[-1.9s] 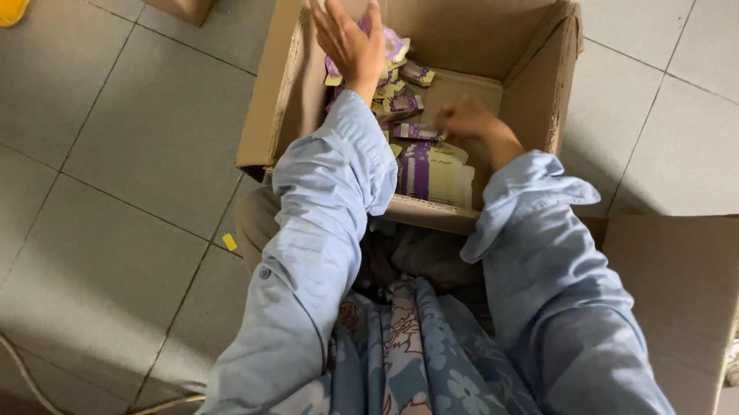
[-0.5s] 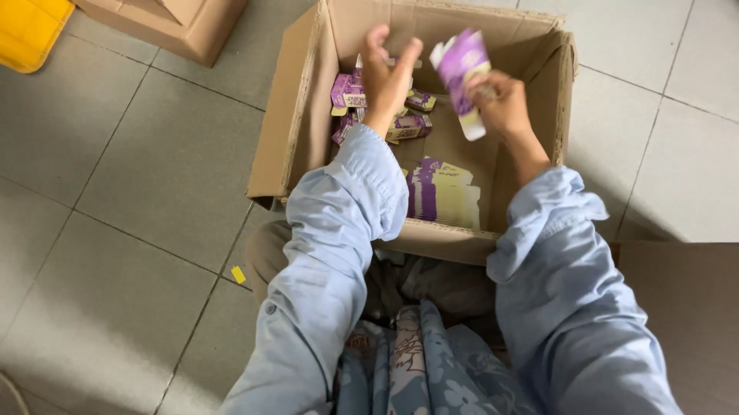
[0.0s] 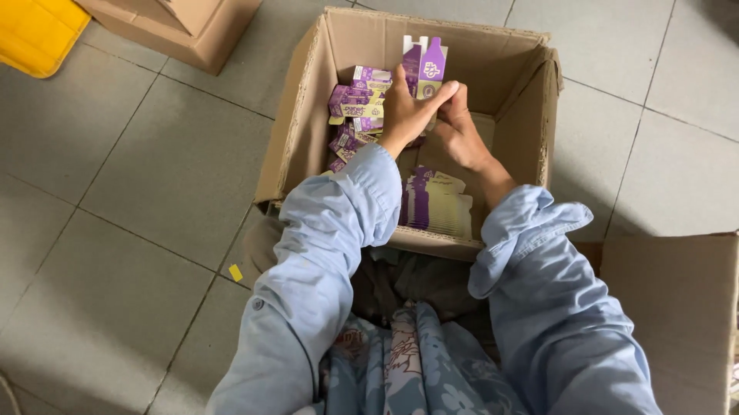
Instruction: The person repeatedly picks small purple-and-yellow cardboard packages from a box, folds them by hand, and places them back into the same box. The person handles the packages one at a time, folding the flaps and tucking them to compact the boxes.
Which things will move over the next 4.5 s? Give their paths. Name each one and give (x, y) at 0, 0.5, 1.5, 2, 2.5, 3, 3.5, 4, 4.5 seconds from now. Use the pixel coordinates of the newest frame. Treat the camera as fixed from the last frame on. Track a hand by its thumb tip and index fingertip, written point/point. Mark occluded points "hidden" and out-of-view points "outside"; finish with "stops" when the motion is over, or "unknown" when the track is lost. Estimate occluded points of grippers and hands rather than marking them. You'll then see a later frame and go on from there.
purple-and-yellow cardboard package: (425, 71) (438, 74) (457, 87) (453, 92) (453, 89) (456, 95) (459, 94) (461, 97) (455, 91)
left hand: (452, 88)/(425, 74) (449, 92)/(446, 76) (463, 109)/(454, 55) (452, 92)/(460, 83) (458, 87)/(452, 65) (457, 88)/(454, 53) (462, 92)/(456, 41) (462, 90)/(451, 52) (460, 89)/(449, 49)
right hand: (443, 133)/(436, 89) (453, 90)/(471, 62) (458, 95)/(475, 65) (459, 87)/(474, 48) (461, 91)/(473, 49) (459, 104)/(478, 48) (463, 103)/(487, 65) (464, 102)/(491, 68) (459, 97)/(471, 56)

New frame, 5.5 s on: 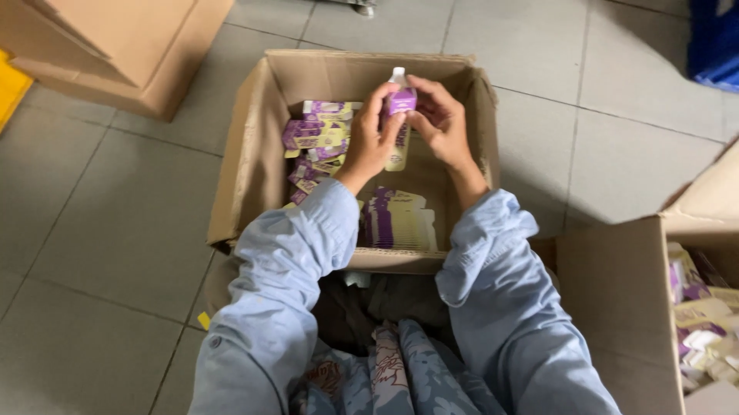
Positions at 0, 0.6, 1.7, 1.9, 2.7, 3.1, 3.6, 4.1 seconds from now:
left hand: (401, 115)/(397, 86) (401, 113)/(396, 89) (401, 138)/(396, 94) (398, 137)/(395, 93) (389, 142)/(398, 96) stops
right hand: (407, 119)/(408, 81) (407, 114)/(407, 90) (403, 111)/(404, 102) (404, 109)/(414, 75) (404, 117)/(402, 103) (407, 112)/(400, 105) (410, 114)/(405, 103) (420, 116)/(407, 107)

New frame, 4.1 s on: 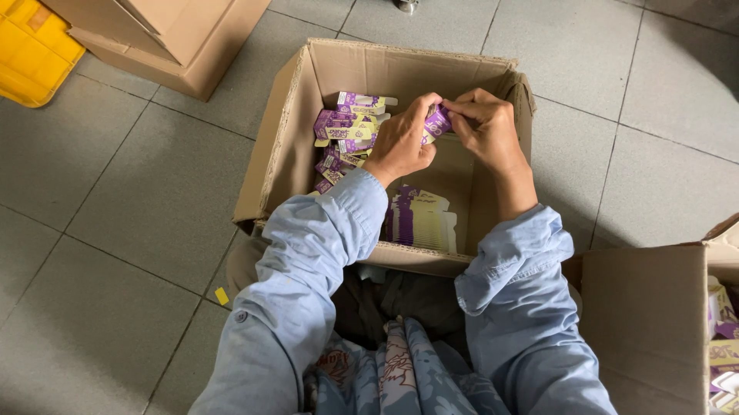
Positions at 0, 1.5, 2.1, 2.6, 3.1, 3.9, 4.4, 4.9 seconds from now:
purple-and-yellow cardboard package: (434, 123) (401, 123) (404, 117) (409, 117) (426, 116) stops
left hand: (423, 140)/(439, 94) (391, 91)/(409, 104) (402, 90)/(418, 106) (401, 90)/(414, 84) (407, 89)/(423, 84) (407, 89)/(426, 84) (409, 88)/(426, 80) (413, 88)/(431, 82)
right hand: (457, 114)/(445, 104) (415, 136)/(421, 114) (417, 127)/(422, 116) (408, 142)/(423, 145) (411, 136)/(428, 140) (409, 131)/(428, 138) (414, 128)/(431, 129) (421, 134)/(427, 109)

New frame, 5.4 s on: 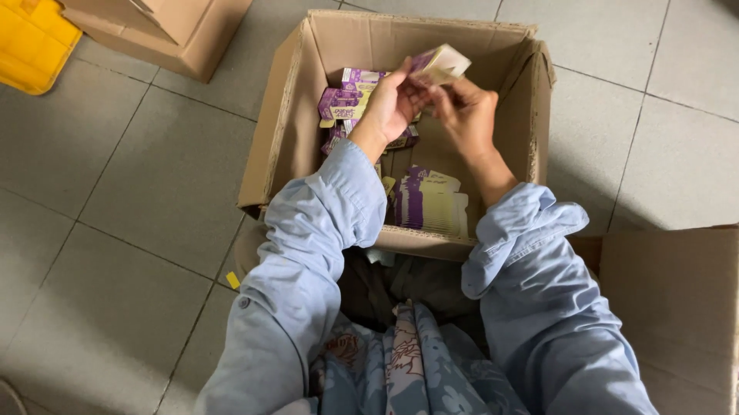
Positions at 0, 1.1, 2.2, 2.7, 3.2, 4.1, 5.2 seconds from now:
purple-and-yellow cardboard package: (436, 67) (445, 155) stops
purple-and-yellow cardboard package: hidden hidden hidden (425, 186) (431, 194) (435, 195) (408, 72)
left hand: (400, 60)/(419, 68) (368, 46)/(348, 26) (375, 57)/(371, 44) (382, 61)/(381, 53) (384, 64)/(383, 59) (388, 63)/(386, 59) (431, 83)/(408, 91)
right hand: (434, 90)/(430, 73) (407, 199)/(410, 195) (424, 191)/(424, 181) (429, 194)/(423, 204) (423, 188)/(422, 188) (441, 198)/(445, 192) (430, 76)/(419, 60)

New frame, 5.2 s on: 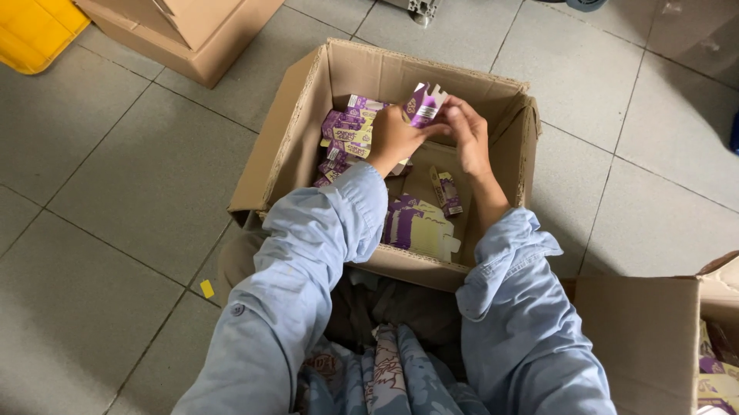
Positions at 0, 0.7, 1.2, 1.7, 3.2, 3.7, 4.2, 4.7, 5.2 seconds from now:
purple-and-yellow cardboard package: (424, 107) (447, 122) (451, 100) (459, 106) (449, 113) (447, 110) stops
left hand: (444, 120)/(422, 123) (441, 131)/(433, 141) (444, 126)/(444, 77) (459, 136)/(454, 77) (460, 126)/(452, 93) (457, 121)/(449, 92) (455, 117)/(453, 105) (454, 114)/(452, 106) (452, 113)/(444, 102)
right hand: (447, 114)/(437, 98) (444, 117)/(455, 113) (449, 110)/(475, 74) (457, 116)/(483, 69) (453, 118)/(472, 95) (446, 117)/(457, 106) (456, 116)/(463, 121) (451, 113)/(460, 103) (448, 116)/(451, 108)

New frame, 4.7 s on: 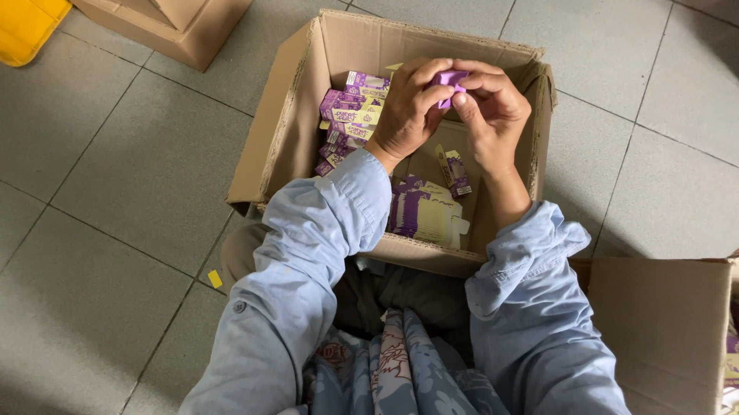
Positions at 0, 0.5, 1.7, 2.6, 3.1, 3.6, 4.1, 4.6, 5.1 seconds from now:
purple-and-yellow cardboard package: (448, 89) (445, 89) (443, 90) (408, 90) (447, 71) (464, 88) (460, 89) (459, 91) (463, 98)
left hand: (455, 95)/(453, 88) (453, 94)/(444, 84) (450, 91)/(444, 83) (385, 70)/(401, 68) (407, 67)/(405, 57) (439, 89)/(446, 55) (452, 94)/(456, 63) (452, 93)/(469, 74) (462, 108)/(466, 73)
right hand: (452, 97)/(461, 86) (448, 102)/(452, 91) (446, 98)/(467, 62) (414, 125)/(420, 102) (467, 88)/(467, 84) (470, 83)/(454, 90) (488, 81)/(465, 90) (484, 83)/(462, 95) (487, 82)/(461, 97)

